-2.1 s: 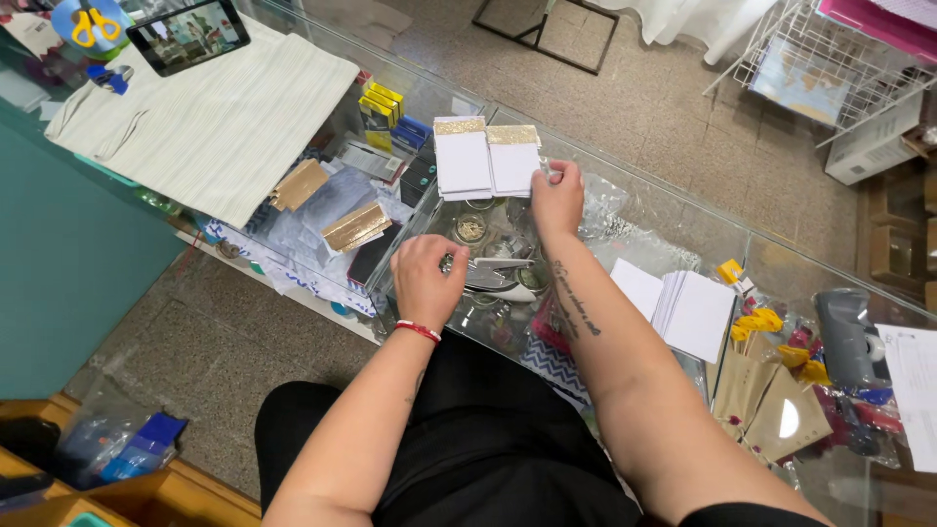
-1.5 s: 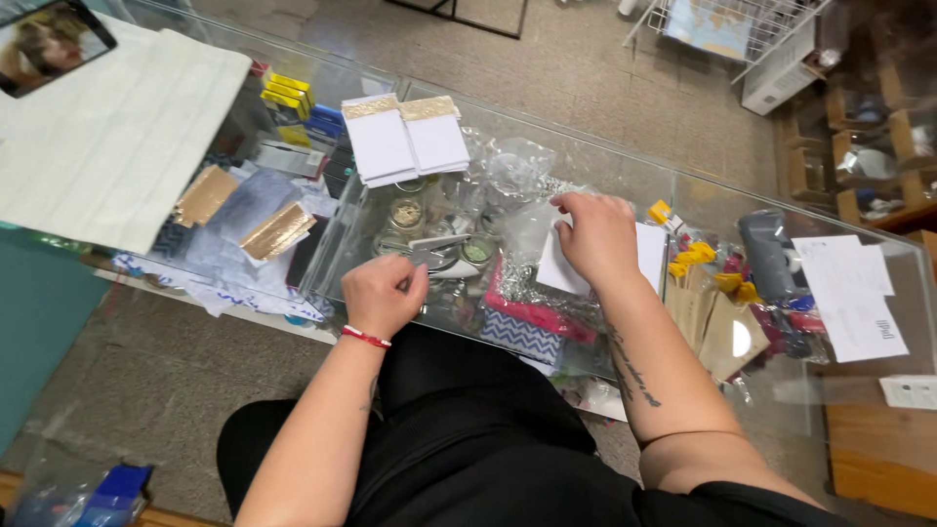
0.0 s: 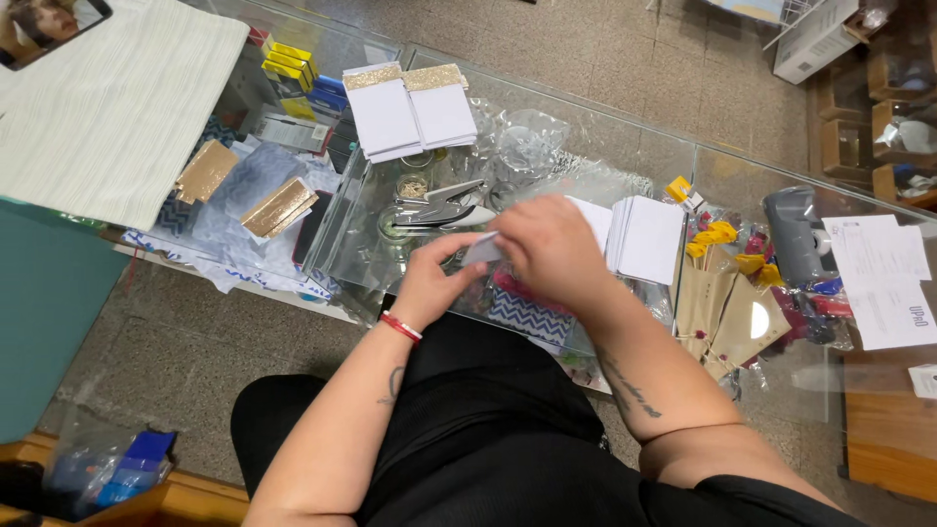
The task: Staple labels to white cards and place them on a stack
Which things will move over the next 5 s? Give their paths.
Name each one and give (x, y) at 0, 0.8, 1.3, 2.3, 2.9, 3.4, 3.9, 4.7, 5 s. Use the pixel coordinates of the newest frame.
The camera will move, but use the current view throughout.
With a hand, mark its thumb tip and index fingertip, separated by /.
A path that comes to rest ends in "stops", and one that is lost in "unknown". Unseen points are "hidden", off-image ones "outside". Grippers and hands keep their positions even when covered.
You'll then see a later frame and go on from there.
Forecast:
white card bundle (first): (483, 250) (450, 239) (447, 242) (412, 238) (392, 237) (392, 235) (391, 233) (390, 233) (395, 246)
gold glitter label (first): (278, 208) (278, 208) (278, 208) (278, 208) (278, 208) (278, 208) (289, 198) (314, 174) (383, 213)
left hand: (487, 266)/(486, 237) (457, 253)/(451, 237) (458, 253)/(448, 244) (410, 240)/(403, 226) (391, 247)/(383, 232) (382, 255)/(378, 229) (294, 226)/(276, 198) (325, 192)/(311, 160) (386, 231)/(379, 204)
right hand: (493, 237)/(498, 240) (569, 236)/(568, 208) (591, 231)/(586, 209) (424, 230)/(447, 173) (418, 239)/(409, 229) (417, 235)/(407, 229) (416, 233)/(405, 229) stops

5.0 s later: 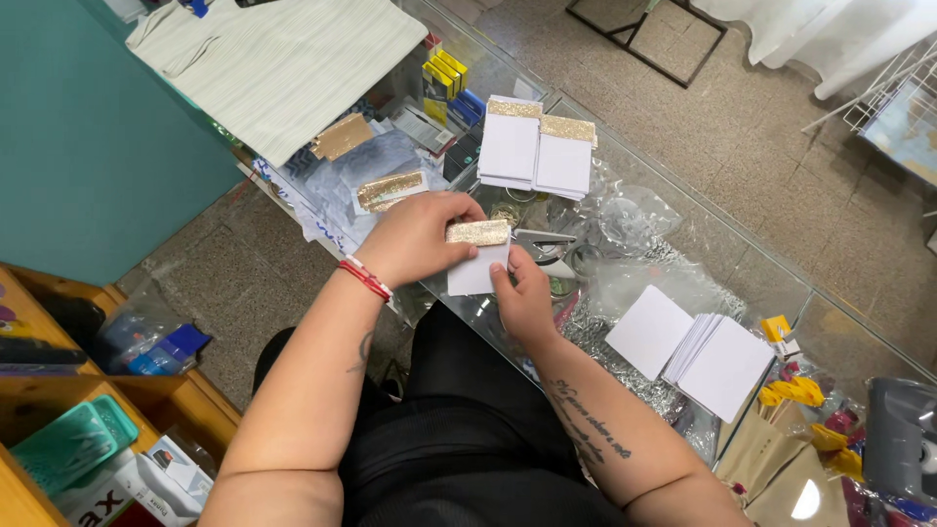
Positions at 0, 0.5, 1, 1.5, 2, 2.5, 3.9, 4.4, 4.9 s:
white card bundle (first): (477, 268) (475, 275) (477, 277) (476, 278) (478, 277) (477, 277) (494, 245) (496, 244) (484, 228)
gold glitter label (first): (477, 233) (481, 236) (495, 237) (477, 238) (476, 237) (482, 237) (461, 220) (463, 224) (448, 247)
metal plier stapler: (545, 247) (545, 247) (545, 247) (545, 247) (545, 247) (545, 247) (545, 247) (545, 247) (523, 249)
left hand: (474, 251)/(478, 224) (481, 255)/(482, 233) (485, 231)/(485, 244) (472, 244)/(470, 242) (472, 241)/(466, 244) (474, 243)/(460, 253) (468, 222)/(462, 242) (469, 228)/(462, 249) (451, 227)/(447, 218)
right hand: (493, 266)/(483, 256) (490, 270)/(480, 258) (499, 273)/(490, 261) (496, 272)/(495, 245) (496, 273)/(503, 231) (494, 273)/(503, 229) (496, 251)/(503, 250) (496, 252)/(503, 252) (518, 253)/(525, 235)

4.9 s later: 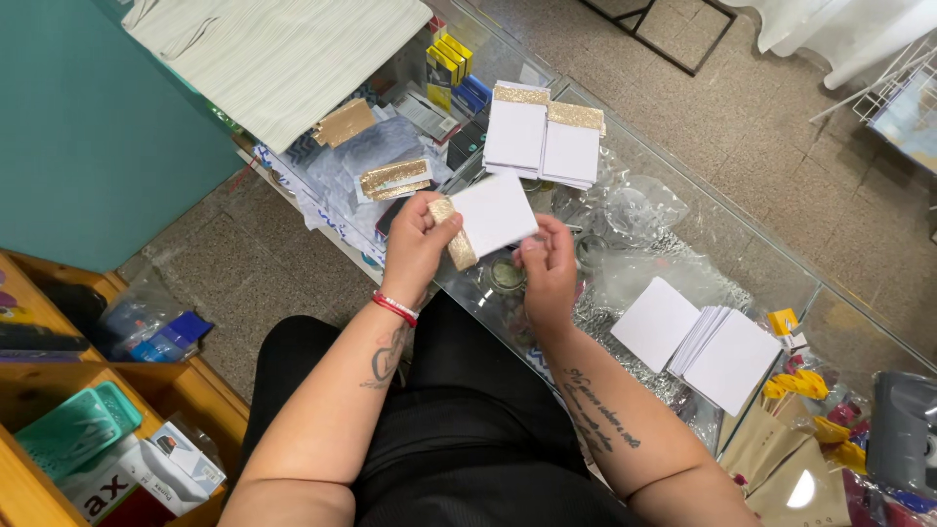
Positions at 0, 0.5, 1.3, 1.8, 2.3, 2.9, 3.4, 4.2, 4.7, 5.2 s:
white card bundle (first): (490, 215) (441, 173) (435, 162) (472, 174) (500, 178) (498, 179) (494, 181) (457, 172) (471, 189) (478, 193)
gold glitter label (first): (454, 234) (449, 214) (459, 203) (501, 214) (522, 218) (526, 220) (524, 221) (454, 217) (460, 227) (461, 231)
metal plier stapler: (533, 237) (511, 238) (507, 233) (510, 246) (525, 248) (527, 248) (524, 252) (496, 251) (493, 254) (492, 257)
left hand: (458, 214)/(453, 204) (439, 210)/(430, 201) (446, 202)/(440, 192) (483, 213)/(477, 204) (507, 218)/(499, 211) (510, 224)/(499, 214) (504, 225)/(497, 221) (453, 204)/(444, 202) (462, 218)/(456, 213) (464, 220)/(460, 215)
right hand: (525, 241)/(533, 223) (504, 259)/(527, 209) (498, 254)/(526, 224) (497, 260)/(521, 232) (509, 255)/(516, 257) (507, 256)/(522, 270) (510, 259)/(529, 261) (486, 278)/(515, 236) stops

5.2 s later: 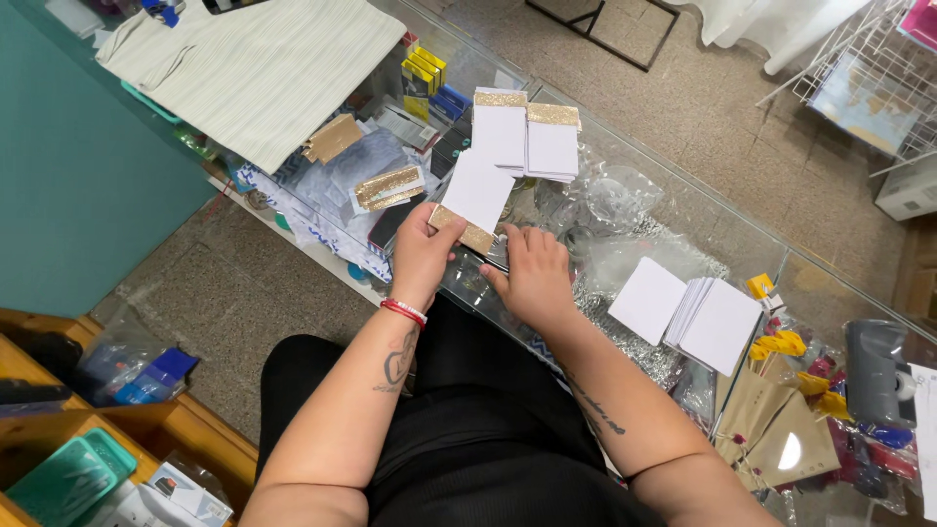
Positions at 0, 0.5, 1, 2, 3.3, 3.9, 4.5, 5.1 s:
white card bundle (first): (477, 193) (505, 222) (563, 136) (556, 143) stops
gold glitter label (first): (466, 230) (517, 164) (567, 101) (560, 111) stops
metal plier stapler: (490, 255) (558, 214) stops
white card bundle (second): hidden hidden hidden (653, 297) (636, 289) (551, 256) (548, 256) (540, 251)
left hand: (463, 221)/(458, 217) (482, 241)/(486, 232) (467, 225)/(460, 202) (503, 275)/(504, 278) (545, 282)/(553, 271) (532, 255)/(542, 246) (532, 253)/(539, 239) (556, 291)/(544, 222)
right hand: (481, 272)/(507, 227) (521, 236)/(539, 186) (585, 156)/(573, 158) (663, 301)/(672, 261) (656, 276)/(659, 266) (600, 267)/(600, 243) (578, 267)/(581, 250) (547, 258)/(552, 242)

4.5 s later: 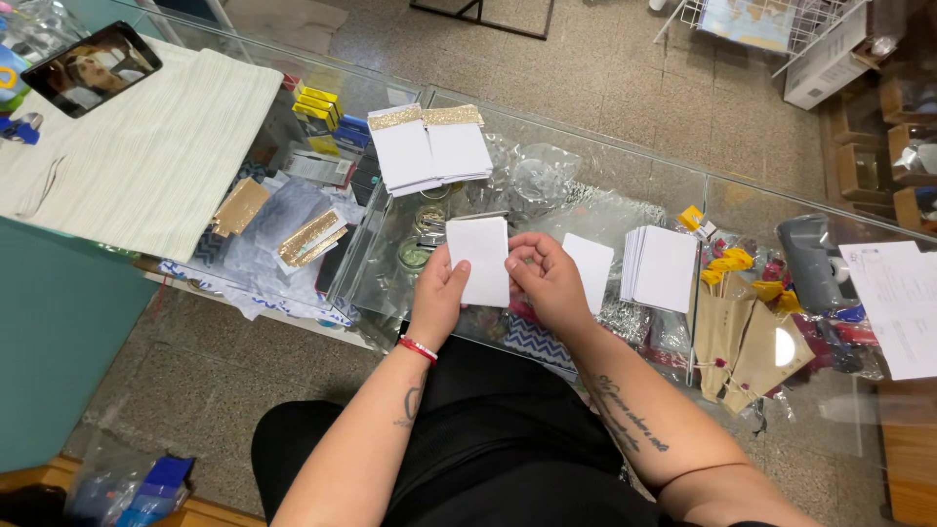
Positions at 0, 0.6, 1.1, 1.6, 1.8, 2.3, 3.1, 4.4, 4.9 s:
white card bundle (second): (479, 261) (469, 259) (467, 257) (465, 263) (465, 263) (450, 258) (482, 271) (438, 268) (431, 269)
loose white card: hidden hidden hidden hidden hidden (515, 255) (574, 271) stops
left hand: (464, 261)/(468, 246) (495, 293)/(467, 228) (480, 284)/(457, 228) (483, 282)/(459, 222) (483, 282)/(457, 223) (472, 282)/(444, 225) (510, 323)/(452, 228) (426, 276)/(423, 264) (419, 284)/(417, 264)
right hand: (510, 262)/(509, 244) (478, 263)/(480, 245) (474, 265)/(477, 252) (476, 262)/(473, 256) (478, 262)/(472, 258) (535, 256)/(534, 240) (483, 285)/(493, 284) (456, 277)/(446, 259) (453, 271)/(442, 262)

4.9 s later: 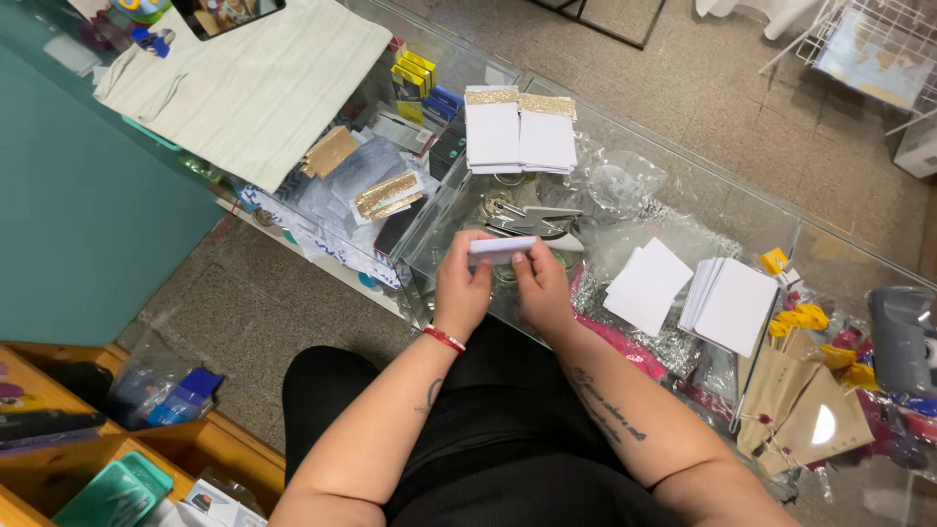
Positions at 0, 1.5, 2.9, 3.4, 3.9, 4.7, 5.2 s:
white card bundle (second): (501, 249) (489, 258) (490, 261) (491, 265) (493, 271) (519, 230) (451, 194)
gold glitter label (second): (331, 151) (359, 158) (492, 229) (494, 234) (503, 234) (498, 265) (465, 230)
left hand: (485, 261)/(489, 240) (352, 166)/(345, 160) (477, 219)/(476, 218) (485, 230)/(482, 225) (496, 238)/(485, 236) (495, 260)/(487, 258) (459, 223)/(453, 214)
right hand: (519, 256)/(511, 245) (513, 257)/(503, 254) (512, 255)/(502, 238) (512, 255)/(502, 239) (514, 257)/(505, 241) (534, 238)/(527, 250) (517, 257)/(541, 201)

